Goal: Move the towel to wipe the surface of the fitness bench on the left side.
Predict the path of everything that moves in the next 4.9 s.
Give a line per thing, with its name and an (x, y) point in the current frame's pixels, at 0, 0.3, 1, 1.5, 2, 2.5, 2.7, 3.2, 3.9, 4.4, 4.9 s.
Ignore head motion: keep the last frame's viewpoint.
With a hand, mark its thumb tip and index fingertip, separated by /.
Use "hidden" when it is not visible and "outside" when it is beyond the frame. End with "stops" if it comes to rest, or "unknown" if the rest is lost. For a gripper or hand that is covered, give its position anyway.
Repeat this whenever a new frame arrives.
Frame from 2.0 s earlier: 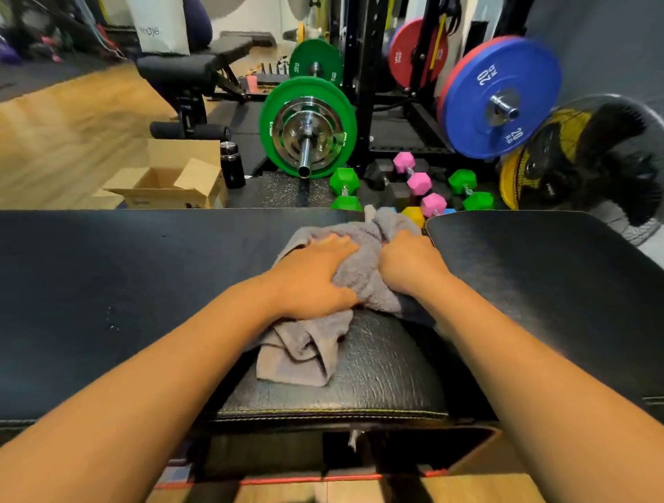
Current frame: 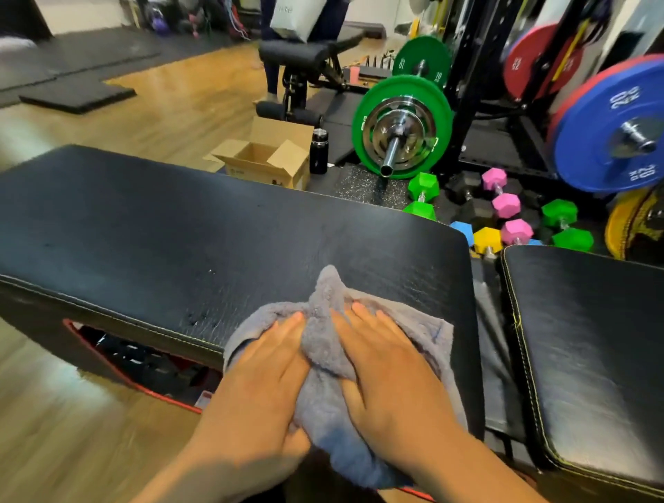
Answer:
gray towel: (337, 373) (353, 306) (341, 391) (357, 319) (343, 366) (354, 290) (344, 343) (339, 331) (330, 324) (336, 332) (332, 335)
left hand: (321, 389)/(325, 336) (380, 326)/(335, 267) (320, 424)/(297, 416) (366, 261)/(322, 218) (359, 410)/(315, 352) (347, 240)/(323, 214) (337, 311)/(300, 273) (322, 281)/(291, 243) (330, 319)/(302, 269) (321, 303)/(301, 274) (317, 297)/(285, 251)
right hand: (332, 365)/(321, 307) (347, 261)/(336, 259) (297, 396)/(277, 363) (321, 226)/(330, 225) (274, 318)/(283, 317) (312, 202)/(312, 205) (272, 246)/(280, 242) (287, 229)/(289, 220) (281, 250)/(288, 245) (270, 244)/(268, 242) (286, 242)/(278, 230)

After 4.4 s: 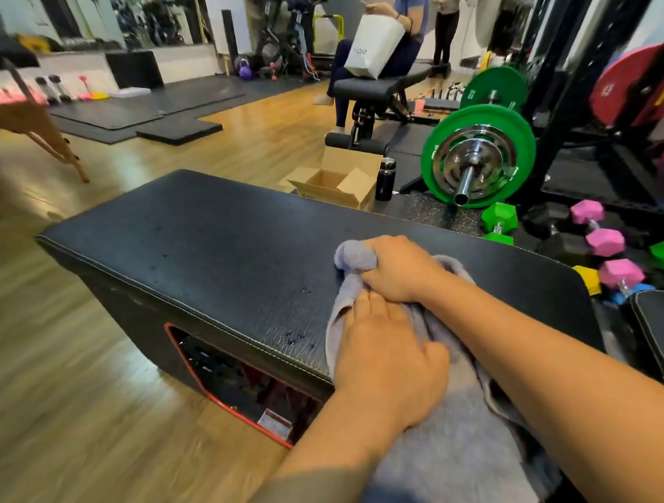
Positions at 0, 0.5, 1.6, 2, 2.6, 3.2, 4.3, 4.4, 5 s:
gray towel: (436, 373) (431, 376) (398, 338) (385, 324) (379, 345) (384, 347) (359, 279) (349, 284) (371, 291)
left hand: (430, 340)/(397, 305) (423, 333)/(385, 279) (381, 329)/(352, 294) (386, 313)/(354, 276) (361, 362)/(343, 329) (348, 387)/(321, 375) (343, 256)/(326, 227) (337, 267)/(322, 246) (351, 253)/(338, 228)
right hand: (362, 270)/(358, 267) (379, 268)/(370, 256) (369, 282)/(362, 266) (359, 261)/(364, 243) (352, 302)/(341, 281) (314, 301)/(299, 283) (339, 221)/(336, 202) (330, 231)/(323, 217) (347, 226)/(337, 210)

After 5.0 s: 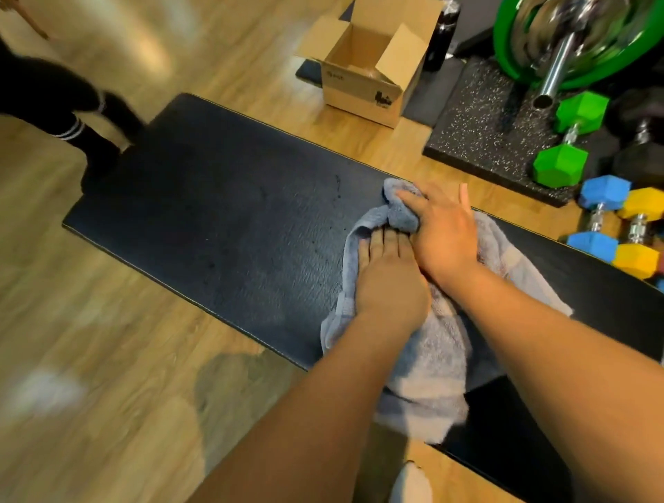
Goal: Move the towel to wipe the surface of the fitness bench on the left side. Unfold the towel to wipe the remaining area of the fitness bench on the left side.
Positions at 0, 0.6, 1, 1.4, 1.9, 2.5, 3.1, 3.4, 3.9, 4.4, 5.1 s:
gray towel: (431, 311) (438, 325) (433, 381) (416, 308) (402, 350) (374, 360) (379, 290) (364, 299) (380, 259) outside (458, 333)
left hand: (413, 265)/(397, 224) (423, 274)/(404, 241) (406, 408)/(379, 372) (399, 275)/(382, 231) (369, 371)/(356, 332) (343, 389)/(329, 349) (303, 273)/(293, 258) (325, 238)/(297, 210) (311, 73)/(326, 73) outside (359, 251)/(341, 256)
right hand: (407, 219)/(396, 192) (417, 221)/(410, 204) (362, 340)/(344, 318) (411, 211)/(400, 186) (366, 298)/(343, 268) (321, 333)/(295, 305) (389, 214)/(388, 204) (389, 221)/(389, 195) (471, 251)/(481, 233) outside (588, 319)/(610, 309)

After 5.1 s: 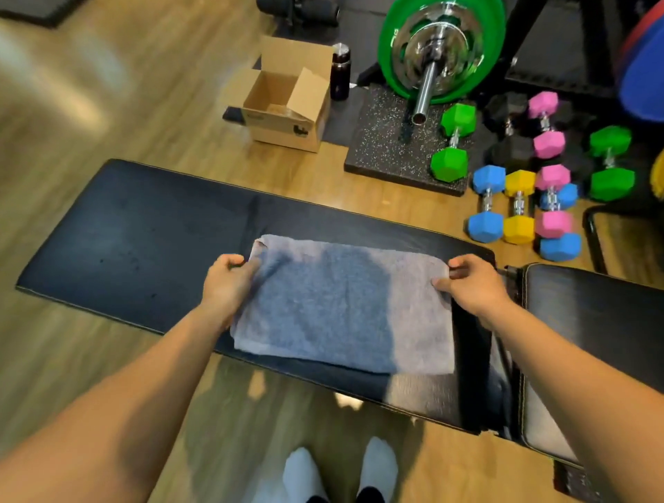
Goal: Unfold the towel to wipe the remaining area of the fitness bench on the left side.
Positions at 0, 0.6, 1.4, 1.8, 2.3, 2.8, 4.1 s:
gray towel: (345, 306) (378, 296) (316, 288) (294, 307) (269, 278) (271, 245) (189, 266)
left hand: (262, 261)/(253, 267) (335, 299)/(327, 287) (338, 300)/(300, 243) (294, 325)/(293, 277) (301, 304)/(279, 265) (286, 250)/(254, 216) (205, 279)/(180, 259)
right hand: (430, 277)/(445, 267) (403, 255)/(410, 262) (310, 238)/(305, 221) (304, 302)/(297, 272) (285, 240)/(283, 217) (260, 208)/(260, 199) (202, 273)/(202, 251)

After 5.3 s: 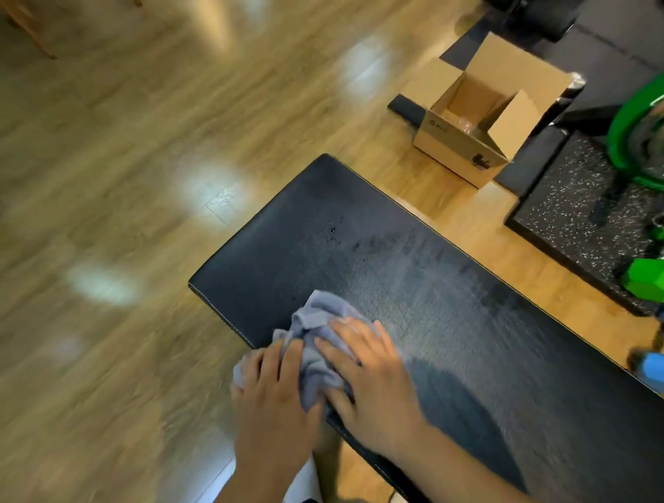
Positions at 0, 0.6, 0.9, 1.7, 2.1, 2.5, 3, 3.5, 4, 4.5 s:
gray towel: (313, 351) (346, 244) (284, 297) (260, 253) (332, 168) (377, 198) (505, 298) outside outside outside
left hand: (325, 394)/(299, 342) (344, 264)/(328, 228) (297, 313)/(275, 281) (277, 253)/(255, 220) (332, 179)/(314, 140) (373, 218)/(392, 178) (497, 315)/(511, 279) (658, 428)/outside outside outside
right hand: (325, 376)/(319, 336) (351, 255)/(352, 226) (306, 314)/(294, 279) (282, 250)/(275, 221) (330, 180)/(349, 145) (376, 221)/(401, 193) (514, 322)/(542, 292) outside outside outside

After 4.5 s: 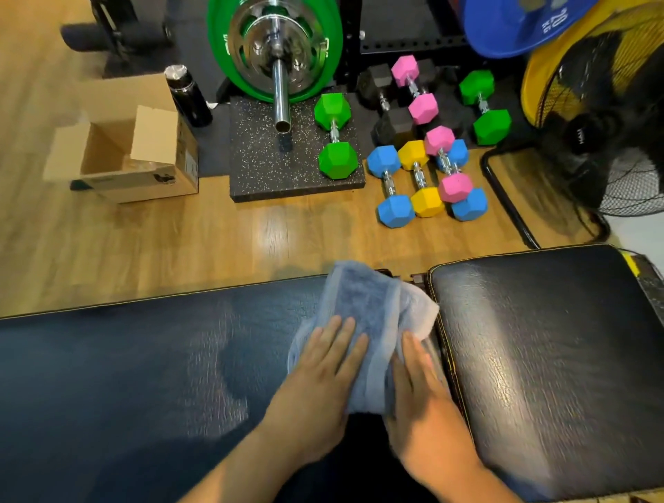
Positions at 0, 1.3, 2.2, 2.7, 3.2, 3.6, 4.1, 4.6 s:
gray towel: (368, 340) (180, 463) outside outside outside outside (40, 470) (275, 458)
left hand: (346, 406)/(361, 340) outside/(162, 465) outside outside outside outside outside/(24, 462) outside/(279, 446)
right hand: (392, 416)/(392, 342) outside/(196, 473) outside outside outside (4, 394)/(8, 351) outside/(93, 476) outside/(316, 481)

